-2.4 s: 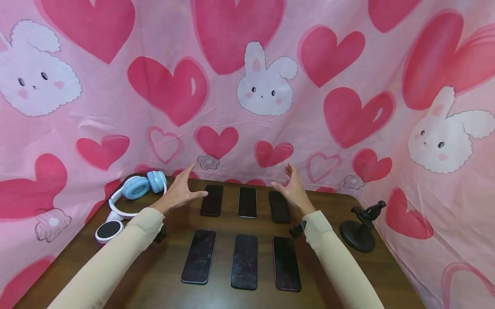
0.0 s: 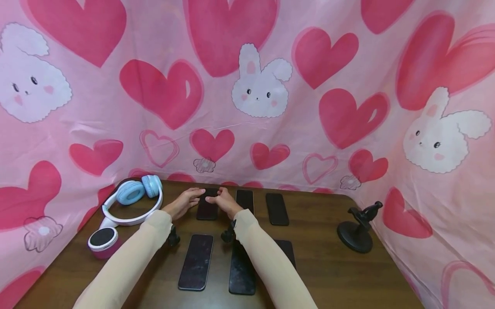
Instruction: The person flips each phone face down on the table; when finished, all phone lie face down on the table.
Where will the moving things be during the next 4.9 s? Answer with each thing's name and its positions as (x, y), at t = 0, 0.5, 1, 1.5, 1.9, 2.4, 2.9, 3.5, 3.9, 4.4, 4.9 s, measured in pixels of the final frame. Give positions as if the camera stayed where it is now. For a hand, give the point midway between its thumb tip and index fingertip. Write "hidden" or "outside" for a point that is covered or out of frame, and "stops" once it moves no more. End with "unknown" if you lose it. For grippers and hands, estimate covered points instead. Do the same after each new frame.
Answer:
left hand: (199, 191) (198, 188) (199, 181) (204, 183) (205, 184) (203, 187) (199, 192) (198, 189) (198, 189) (212, 179) (232, 187)
right hand: (212, 194) (211, 194) (208, 188) (209, 187) (212, 187) (214, 188) (214, 190) (212, 196) (211, 197) (228, 184) (251, 186)

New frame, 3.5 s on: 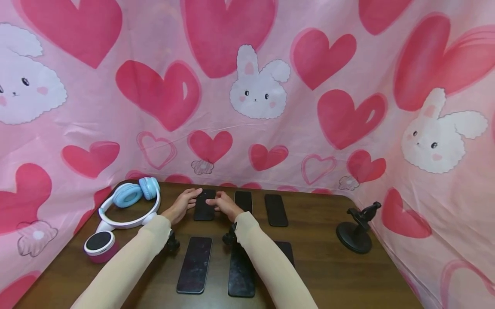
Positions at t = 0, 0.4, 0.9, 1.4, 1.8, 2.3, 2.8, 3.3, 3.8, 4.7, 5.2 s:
left hand: (196, 191) (197, 191) (211, 180) (230, 189) (237, 200) (239, 200) (237, 199) (235, 195) (236, 192) (239, 188) (244, 196)
right hand: (210, 198) (209, 199) (227, 185) (250, 187) (252, 197) (249, 200) (249, 200) (248, 199) (247, 199) (247, 192) (251, 194)

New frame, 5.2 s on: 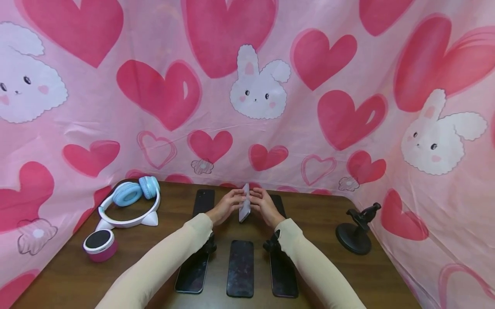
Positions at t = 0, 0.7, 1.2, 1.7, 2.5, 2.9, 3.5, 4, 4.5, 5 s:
left hand: (243, 196) (235, 202) (236, 201) (236, 202) (248, 195) (265, 201) (273, 211) stops
right hand: (251, 193) (250, 197) (249, 202) (248, 204) (261, 193) (277, 195) (285, 202) stops

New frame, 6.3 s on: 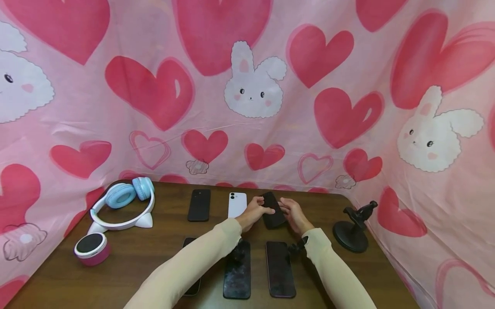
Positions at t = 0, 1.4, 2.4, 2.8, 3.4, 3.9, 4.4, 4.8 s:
light blue smartphone: (193, 285) (193, 285) (193, 285) (193, 285) (193, 285) (184, 272) (188, 275) (191, 274)
left hand: (270, 205) (269, 208) (227, 203) (204, 231) (173, 253) (179, 257) stops
right hand: (281, 201) (279, 204) (267, 195) (221, 239) (200, 263) stops

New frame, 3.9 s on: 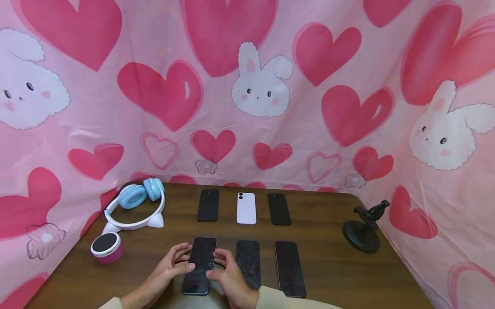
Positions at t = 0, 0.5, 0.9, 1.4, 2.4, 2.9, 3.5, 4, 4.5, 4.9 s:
right hand: (209, 264) (209, 265) (209, 264) (207, 263) (203, 262) (207, 260) (205, 261) (204, 261) (201, 262) (209, 253)

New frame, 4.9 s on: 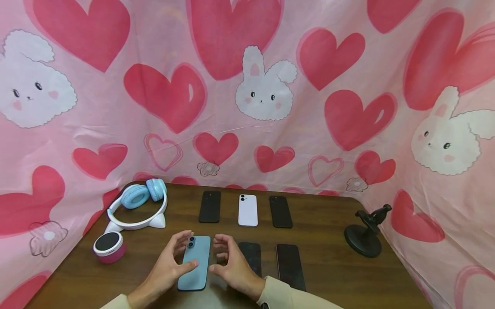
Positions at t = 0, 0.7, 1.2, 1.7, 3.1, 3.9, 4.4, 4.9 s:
dark gray smartphone: (251, 258) (251, 258) (248, 271) (247, 269) (244, 265) stops
left hand: (194, 247) (234, 262) (240, 265) (240, 261) (240, 252) (242, 252) (234, 257) (238, 257)
right hand: (211, 254) (248, 255) (253, 264) (251, 263) (249, 254) (254, 249) (256, 252) (253, 256)

